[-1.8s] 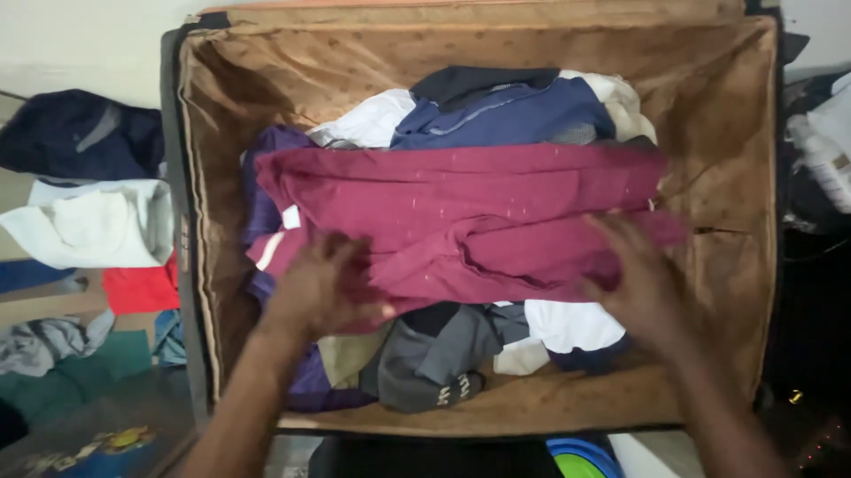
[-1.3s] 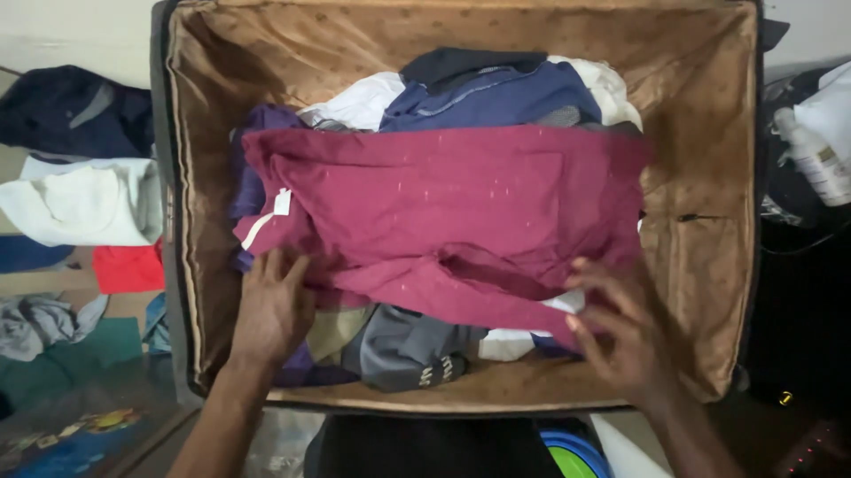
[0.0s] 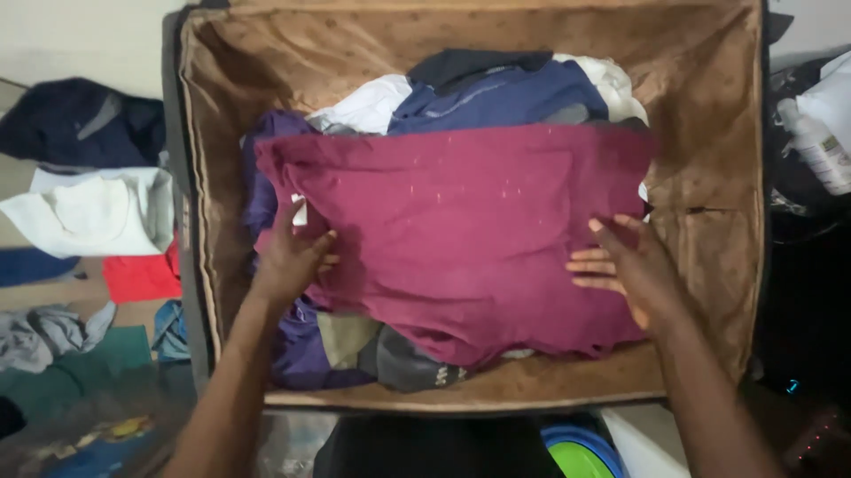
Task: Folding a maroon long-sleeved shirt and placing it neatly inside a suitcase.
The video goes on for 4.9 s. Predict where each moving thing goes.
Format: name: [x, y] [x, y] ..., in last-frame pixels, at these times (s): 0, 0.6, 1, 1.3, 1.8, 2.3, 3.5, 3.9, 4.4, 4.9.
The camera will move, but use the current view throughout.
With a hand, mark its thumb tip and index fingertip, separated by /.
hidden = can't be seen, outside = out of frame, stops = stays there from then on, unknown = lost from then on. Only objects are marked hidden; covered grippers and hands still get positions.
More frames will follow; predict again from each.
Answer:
maroon long-sleeved shirt: [459, 236] [469, 200] [477, 202] [463, 194] [460, 219] [462, 223] [472, 211] [466, 189] [457, 177] [459, 202]
left hand: [332, 240]/[311, 202] [301, 129]/[245, 95] [320, 236]/[290, 205] [294, 250]/[276, 240] [272, 251]/[246, 231] [301, 293]/[268, 249] [426, 176]/[442, 117] [379, 175]/[370, 119] [333, 114]/[337, 133] [355, 189]/[342, 174]
right hand: [592, 227]/[602, 220] [651, 97]/[676, 65] [550, 210]/[546, 203] [417, 346]/[422, 299] [441, 317]/[436, 309] [622, 315]/[615, 312] [657, 129]/[660, 128] [574, 90]/[605, 22] [424, 268]/[430, 244] [399, 278]/[411, 273]

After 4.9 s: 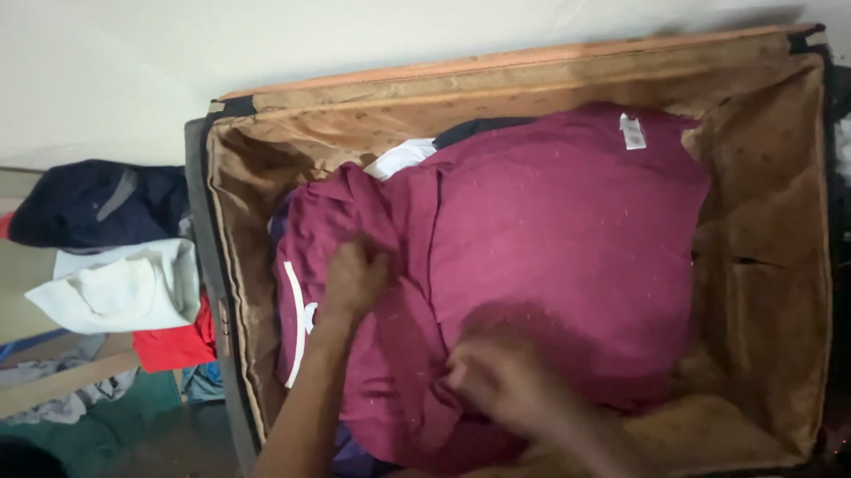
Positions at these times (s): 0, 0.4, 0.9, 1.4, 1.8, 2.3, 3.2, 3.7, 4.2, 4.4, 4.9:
maroon long-sleeved shirt: [499, 279] [497, 284] [495, 297] [503, 323] [509, 327] [508, 333] [497, 335] [504, 335] [480, 328] [492, 326] [504, 343]
left hand: [385, 259]/[369, 240] [358, 243]/[345, 252] [269, 274]/[298, 268] [275, 358]/[301, 342] [315, 399]/[319, 355] [313, 286]/[308, 283] [290, 286]/[269, 257] [338, 304]/[267, 262] [364, 377]/[301, 315] [365, 379]/[310, 318] [336, 392]/[333, 365]
right hand: [448, 378]/[457, 367] [635, 154]/[645, 115] [675, 162]/[684, 146] [712, 286]/[722, 258] [711, 297]/[723, 282] [725, 321]/[731, 306] [713, 231]/[710, 216] [725, 217]/[740, 202] [708, 305]/[695, 290] [727, 287]/[716, 271] [736, 298]/[748, 278]

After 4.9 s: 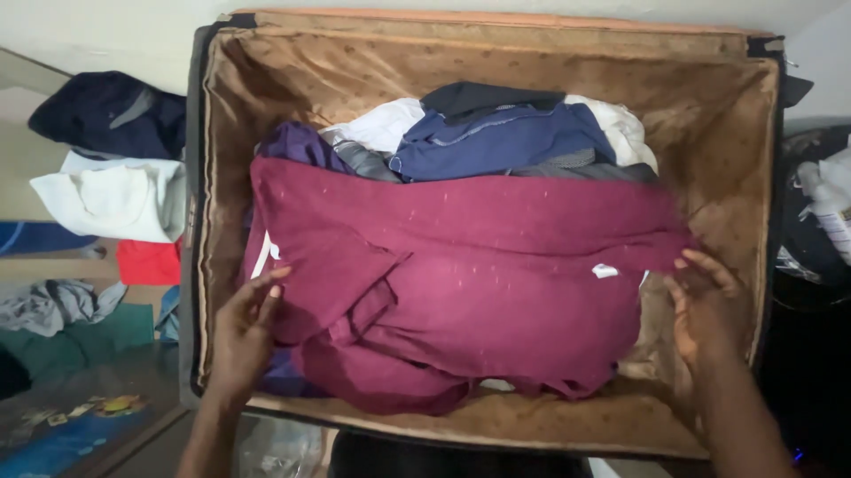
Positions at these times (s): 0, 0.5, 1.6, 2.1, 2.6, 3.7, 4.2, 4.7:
maroon long-sleeved shirt: [449, 279] [441, 282] [414, 281] [409, 282] [429, 275] [433, 270] [444, 273] [442, 271]
left hand: [282, 292]/[286, 272] [304, 316]/[303, 283] [280, 349]/[319, 304] [284, 283]/[289, 273] [295, 275]/[301, 266] [317, 269]/[313, 252] [313, 259]/[308, 256] [303, 227]/[298, 227]
right hand: [682, 273]/[696, 254] [638, 288]/[652, 274] [419, 375]/[406, 345] [446, 470]/[438, 381] [620, 290]/[596, 278] [601, 245]/[632, 220] [661, 219]/[671, 205] [661, 213]/[676, 211]

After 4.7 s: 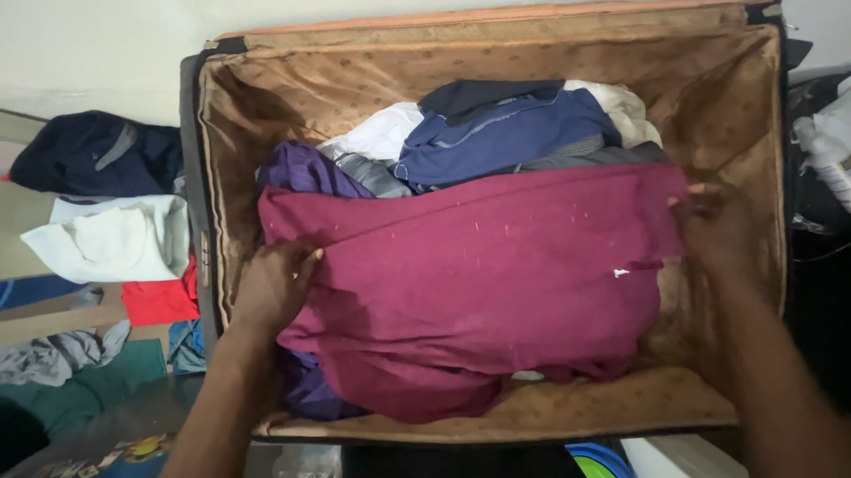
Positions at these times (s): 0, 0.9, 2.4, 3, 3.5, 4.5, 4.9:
maroon long-sleeved shirt: [465, 281] [457, 258] [469, 275] [461, 280] [454, 291] [476, 256] [477, 252]
left hand: [318, 254]/[311, 254] [258, 176]/[255, 157] [315, 358]/[286, 331] [302, 342]/[276, 309] [294, 341]/[299, 328] [292, 274]/[285, 271] [269, 315]/[267, 309]
right hand: [680, 197]/[693, 193] [605, 158]/[612, 151] [515, 391]/[512, 374] [521, 385]/[525, 370] [535, 372]/[551, 376] [612, 254]/[629, 210] [616, 267]/[621, 252]

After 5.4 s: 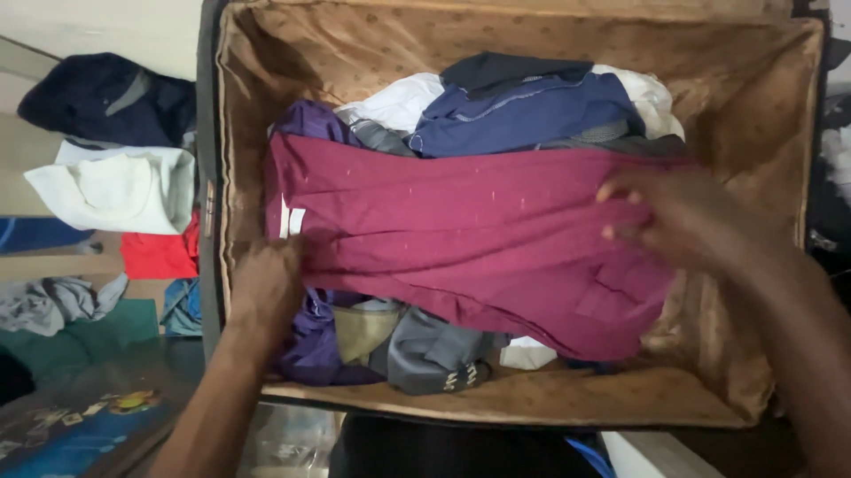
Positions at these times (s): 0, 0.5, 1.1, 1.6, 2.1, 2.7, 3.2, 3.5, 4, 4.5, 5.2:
maroon long-sleeved shirt: [479, 232] [468, 234] [482, 228] [476, 239] [458, 236] [471, 246] [479, 223] [475, 224] [484, 217] [475, 216] [477, 223]
left hand: [290, 264]/[292, 255] [272, 271]/[285, 246] [450, 235]/[467, 154] [306, 208]/[327, 173] [294, 242]/[295, 241] [268, 260]/[273, 255] [272, 190]/[273, 200] [253, 169]/[260, 161] [340, 149]/[301, 89] [277, 247]/[283, 210] [311, 243]/[296, 193]
right hand: [598, 252]/[597, 222] [591, 235]/[640, 167] [504, 259]/[483, 229] [613, 340]/[632, 301] [640, 332]/[638, 323] [700, 316]/[698, 297] [707, 279]/[717, 255] [707, 265]/[722, 272] [573, 253]/[593, 216] [552, 229]/[571, 230] [587, 245]/[607, 231]

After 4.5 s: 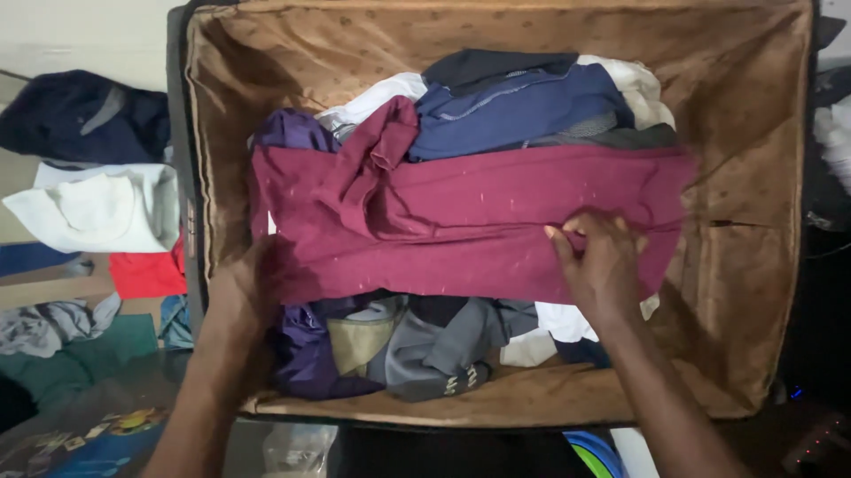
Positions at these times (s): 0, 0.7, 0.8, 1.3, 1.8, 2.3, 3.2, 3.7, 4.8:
maroon long-sleeved shirt: [468, 223] [469, 232] [463, 235] [458, 226] [446, 220] [444, 224] [424, 221] [404, 213] [462, 225]
left hand: [270, 267]/[272, 229] [303, 261]/[284, 213] [326, 253]/[314, 221] [325, 279]/[323, 238] [294, 294]/[296, 241] [329, 220]/[335, 216] [334, 249]/[286, 200] [314, 219]/[307, 213] [302, 223]/[297, 224]
right hand: [546, 232]/[566, 232] [583, 248]/[603, 232] [528, 250]/[541, 239] [358, 230]/[352, 207] [434, 217]/[437, 180] [357, 286]/[342, 271] [302, 151]/[287, 140] [230, 159]/[198, 19] [760, 232]/[749, 217]

